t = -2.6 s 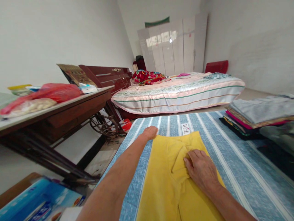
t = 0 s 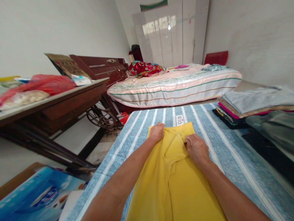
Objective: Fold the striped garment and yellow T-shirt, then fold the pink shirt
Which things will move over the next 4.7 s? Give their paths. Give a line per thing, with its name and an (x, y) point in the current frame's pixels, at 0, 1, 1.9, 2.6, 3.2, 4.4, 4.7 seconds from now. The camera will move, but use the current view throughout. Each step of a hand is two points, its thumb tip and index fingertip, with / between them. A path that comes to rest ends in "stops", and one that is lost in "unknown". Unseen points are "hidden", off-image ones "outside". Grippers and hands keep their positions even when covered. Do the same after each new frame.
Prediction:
yellow skirt: (172, 173) (172, 174) (174, 180) (180, 205) (180, 206) (180, 206) (182, 214)
left hand: (162, 129)/(164, 128) (155, 127)/(155, 128) (165, 136)/(160, 130) (174, 172)/(169, 168) (179, 169)/(172, 168) (185, 178)/(180, 160) (177, 176)/(172, 158)
right hand: (189, 139)/(187, 143) (187, 139)/(187, 140) (189, 137)/(190, 138) (191, 139)/(191, 138) (191, 139)/(190, 138) (192, 139)/(191, 135) (185, 141)/(184, 135)

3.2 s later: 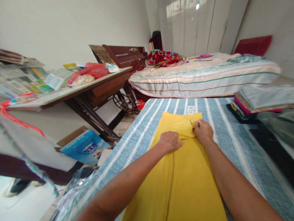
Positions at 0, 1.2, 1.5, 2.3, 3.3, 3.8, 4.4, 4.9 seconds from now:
yellow skirt: (178, 166) (178, 166) (178, 168) (178, 178) (171, 197) (173, 198) (173, 197) (173, 192)
left hand: (181, 141)/(176, 141) (185, 148)/(183, 138) (179, 144)/(177, 134) (174, 190)/(172, 168) outside outside outside outside/(153, 207)
right hand: (196, 125)/(196, 124) (197, 124)/(197, 121) (190, 123)/(190, 119) (173, 141)/(175, 132) (181, 188)/(179, 188) (173, 170)/(173, 170) (181, 170)/(177, 169) outside

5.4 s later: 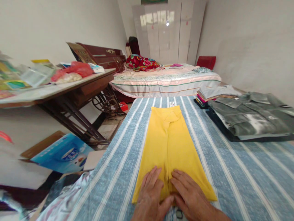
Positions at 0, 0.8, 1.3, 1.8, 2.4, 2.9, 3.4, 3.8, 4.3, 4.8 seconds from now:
yellow skirt: (168, 152) (169, 152) (168, 153) (168, 153) (169, 149) (171, 153) (170, 158) (168, 143) (169, 135) (169, 132)
left hand: (165, 195)/(163, 185) (164, 192)/(168, 198) (162, 189)/(167, 188) (163, 189)/(168, 187) (168, 142)/(165, 134) (172, 142)/(168, 134) (174, 142)/(170, 134) (166, 130)/(164, 124) (166, 133)/(165, 126) (167, 133)/(166, 126)
right hand: (177, 194)/(169, 182) (175, 198)/(169, 187) (172, 200)/(168, 192) unknown

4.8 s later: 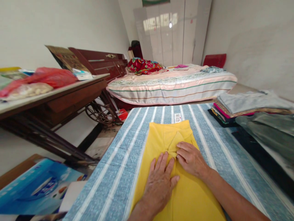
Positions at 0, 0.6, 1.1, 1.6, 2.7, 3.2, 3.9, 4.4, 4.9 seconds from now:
yellow skirt: (179, 176) (180, 178) (179, 177) (179, 174) (179, 173) (178, 174) (174, 169) (173, 165) (177, 166)
left hand: (176, 177)/(174, 160) (174, 176)/(173, 160) (173, 175)/(173, 161) (173, 175)/(173, 161) (172, 174)/(171, 161) (171, 173)/(173, 163) (166, 173)/(169, 162) (180, 137)/(182, 135) (189, 140)/(186, 134)
right hand: (179, 153)/(177, 156) (178, 159)/(177, 162) (185, 152)/(179, 150) (189, 148)/(182, 145) (180, 155)/(181, 158) (181, 155)/(183, 157) (173, 169)/(172, 147) (197, 136)/(198, 133) (195, 137)/(197, 137)

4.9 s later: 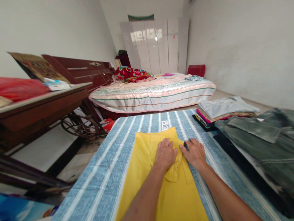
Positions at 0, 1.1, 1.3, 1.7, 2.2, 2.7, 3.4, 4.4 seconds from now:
yellow skirt: (165, 180) (164, 183) (164, 184) (164, 185) (163, 186) (162, 184) (174, 192) (173, 188)
left hand: (176, 150)/(174, 144) (171, 148)/(174, 142) (167, 142)/(169, 136) (169, 147)/(172, 144) (170, 146)/(172, 149) (170, 146)/(171, 147) (170, 183)/(173, 176) (168, 182)/(171, 184)
right hand: (182, 146)/(184, 145) (174, 140)/(173, 140) (174, 140)/(173, 138) (175, 139)/(174, 139) (175, 149)/(175, 153) (179, 159)/(174, 157) (183, 164)/(174, 162) (177, 164)/(176, 166)

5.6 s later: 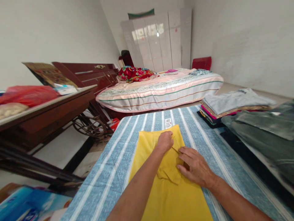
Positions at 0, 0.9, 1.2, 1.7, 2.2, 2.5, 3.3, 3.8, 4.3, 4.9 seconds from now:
yellow skirt: (166, 180) (167, 181) (167, 181) (167, 183) (164, 178) (163, 176) stops
left hand: (169, 140)/(173, 138) (175, 138)/(177, 139) (178, 140)/(179, 140) (168, 139)/(167, 134) (143, 130)/(140, 131) (145, 130)/(144, 130) (145, 142)/(146, 140) (145, 143)/(146, 139) (145, 144)/(146, 138) (149, 139)/(148, 135)
right hand: (181, 165)/(178, 160) (179, 169)/(175, 160) (179, 169)/(175, 161) (180, 169)/(176, 161) (180, 171)/(176, 161) (180, 171)/(176, 162) (177, 161)/(173, 153) (156, 134)/(156, 136) (157, 133)/(157, 134) (155, 138)/(156, 137)

